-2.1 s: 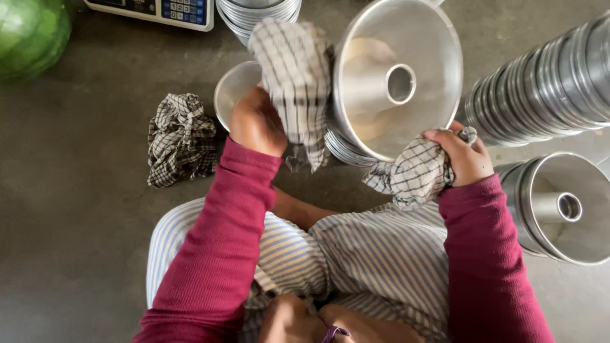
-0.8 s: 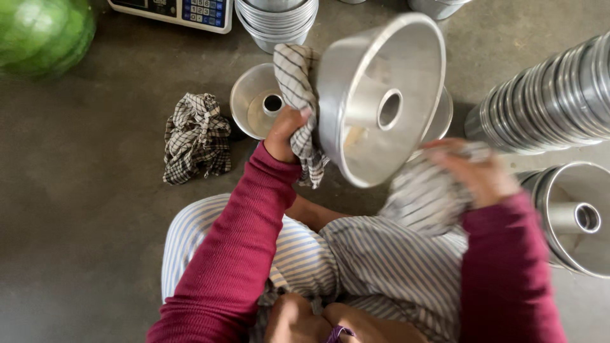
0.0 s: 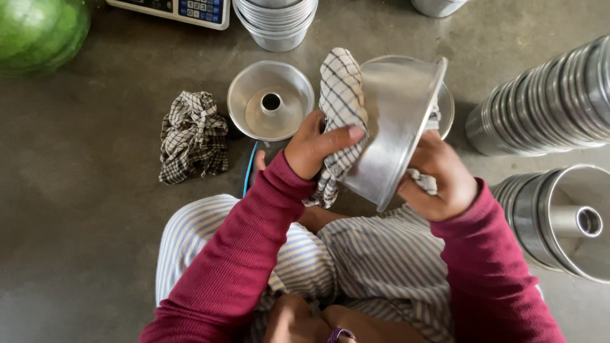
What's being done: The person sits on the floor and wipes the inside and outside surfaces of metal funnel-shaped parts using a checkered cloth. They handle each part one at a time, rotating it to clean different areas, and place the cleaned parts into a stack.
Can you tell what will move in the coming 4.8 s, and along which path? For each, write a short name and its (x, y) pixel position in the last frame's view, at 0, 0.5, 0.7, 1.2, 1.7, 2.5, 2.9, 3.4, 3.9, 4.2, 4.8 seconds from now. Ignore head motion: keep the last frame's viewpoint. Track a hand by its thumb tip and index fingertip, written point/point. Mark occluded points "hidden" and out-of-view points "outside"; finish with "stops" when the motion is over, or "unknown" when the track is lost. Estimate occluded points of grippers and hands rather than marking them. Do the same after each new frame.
aluminium tube cake pan: (393, 131) (411, 133) (449, 135) (430, 128) (440, 152) (434, 145) (452, 162) (427, 139) (421, 163) (422, 159) (369, 129)
cream checkered cloth: (341, 114) (353, 117) (381, 137) (356, 116) (370, 151) (368, 166) (386, 180) (369, 151) (369, 184) (339, 165) (314, 143)
white checkered cloth: (424, 176) hidden hidden hidden hidden hidden hidden hidden hidden (478, 208) (361, 229)
left hand: (352, 130)/(359, 120) (378, 148)/(384, 133) (394, 188)/(396, 134) (393, 152)/(390, 121) (417, 204)/(411, 153) (412, 178)/(415, 144) (425, 212)/(423, 166) (423, 173)/(409, 132) (426, 201)/(403, 116) (382, 201)/(375, 105) (349, 145)/(341, 76)
right hand: (400, 183)/(377, 159) (373, 149)/(385, 106) (365, 155)/(371, 111) (386, 163)/(397, 112) (403, 165)/(413, 111) (413, 150)/(410, 107) (447, 179)/(431, 129) (423, 165)/(426, 118) (392, 173)/(395, 130) (466, 158)/(470, 124) (371, 196)/(347, 175)

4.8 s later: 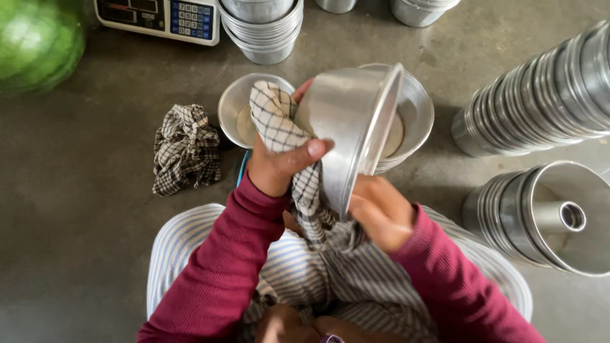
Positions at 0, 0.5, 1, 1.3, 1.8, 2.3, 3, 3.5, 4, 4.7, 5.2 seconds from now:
aluminium tube cake pan: (351, 131) (355, 141) (361, 133) (390, 118) (393, 120) (559, 168) (568, 208) stops
aluminium tube cake pan: (400, 119) (400, 119) (400, 119) (400, 119) (400, 119) (400, 119) (400, 119) (356, 85) (364, 55) (367, 94) (383, 86)
cream checkered cloth: (291, 148) (289, 147) (293, 140) (329, 149) (340, 147) (398, 215) (284, 160) (316, 152) (316, 158) (230, 115) (300, 153)
white checkered cloth: (345, 229) (355, 195) (364, 193) (371, 208) (469, 216) (561, 224) (469, 152) (417, 158) (428, 158) (425, 159) (422, 154)
left hand: (321, 147)/(314, 83) (306, 127)/(313, 102) (318, 124)/(305, 84) (373, 172)/(327, 82) (382, 162)/(346, 83) (429, 187)/(432, 181) (302, 123)/(299, 115) (322, 123)/(309, 111) (326, 121)/(312, 112) (181, 95)/(201, 77) (245, 124)/(255, 106)
right hand: (353, 196)/(329, 178) (340, 218)/(324, 200) (350, 222)/(337, 193) (428, 160)/(396, 133) (387, 197)/(392, 145) (513, 224)/(539, 206) (469, 128)/(480, 117) (410, 130)/(425, 120) (433, 127)/(450, 119) (428, 138)/(438, 135) (437, 133)/(453, 133)

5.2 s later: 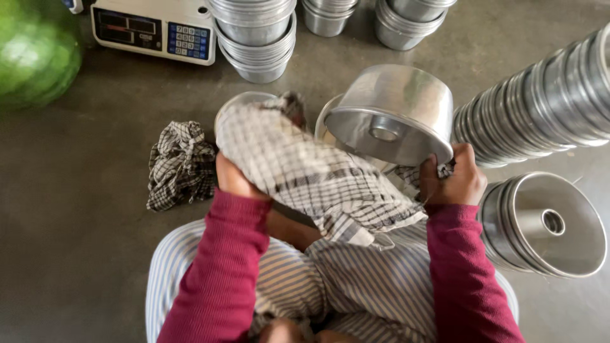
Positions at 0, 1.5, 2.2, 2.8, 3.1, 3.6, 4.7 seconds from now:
aluminium tube cake pan: (393, 116) (406, 115) (403, 123) (396, 118) (364, 127) (347, 137) (365, 161)
cream checkered cloth: (305, 171) (212, 256) (194, 244) (312, 139) (296, 156) (281, 159) (320, 177)
white checkered cloth: (419, 175) (426, 184) (422, 191) (390, 217) (370, 226) (361, 230) hidden
left hand: (255, 143)/(265, 126) (134, 256)/(131, 216) (134, 246)/(148, 221) (302, 143)/(311, 108) (286, 163)/(307, 125) (284, 153)/(295, 146) (324, 181)/(332, 165)
right hand: (433, 157)/(447, 157) (446, 160)/(458, 164) (438, 160)/(450, 157) (410, 174)/(402, 164) (386, 182)/(378, 171) (370, 187)/(361, 177) (350, 182)/(352, 140)

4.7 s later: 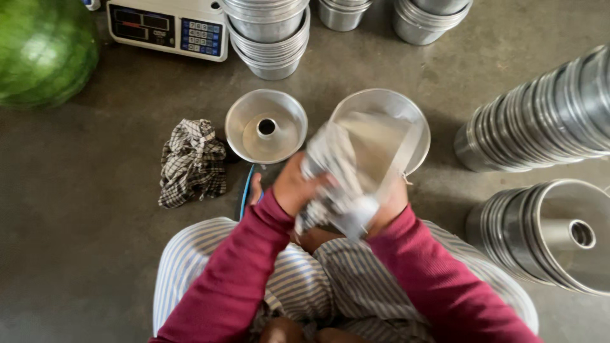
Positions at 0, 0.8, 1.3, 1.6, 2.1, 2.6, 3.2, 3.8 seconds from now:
aluminium tube cake pan: (374, 167) (382, 160) (355, 181) (397, 179) (365, 164) (352, 174) (374, 174) (403, 178)
cream checkered cloth: (326, 176) (339, 193) (294, 198) (356, 218) (330, 197) (308, 189) (314, 190) (362, 208)
white checkered cloth: hidden (430, 123) (392, 163) (394, 150) (397, 126) (391, 136) (399, 196) hidden
left hand: (330, 181)/(338, 164) (352, 207)/(351, 157) (335, 202)/(339, 167) (343, 233)/(350, 178) (294, 185)/(320, 159) (310, 170)/(318, 155) (327, 201)/(321, 160) (357, 240)/(355, 185)
right hand: (358, 183)/(360, 139) (352, 182)/(344, 148) (337, 197)/(333, 159) (376, 168)/(370, 132) (347, 193)/(350, 153) (331, 206)/(331, 170) (337, 197)/(337, 155) (393, 158)/(379, 133)

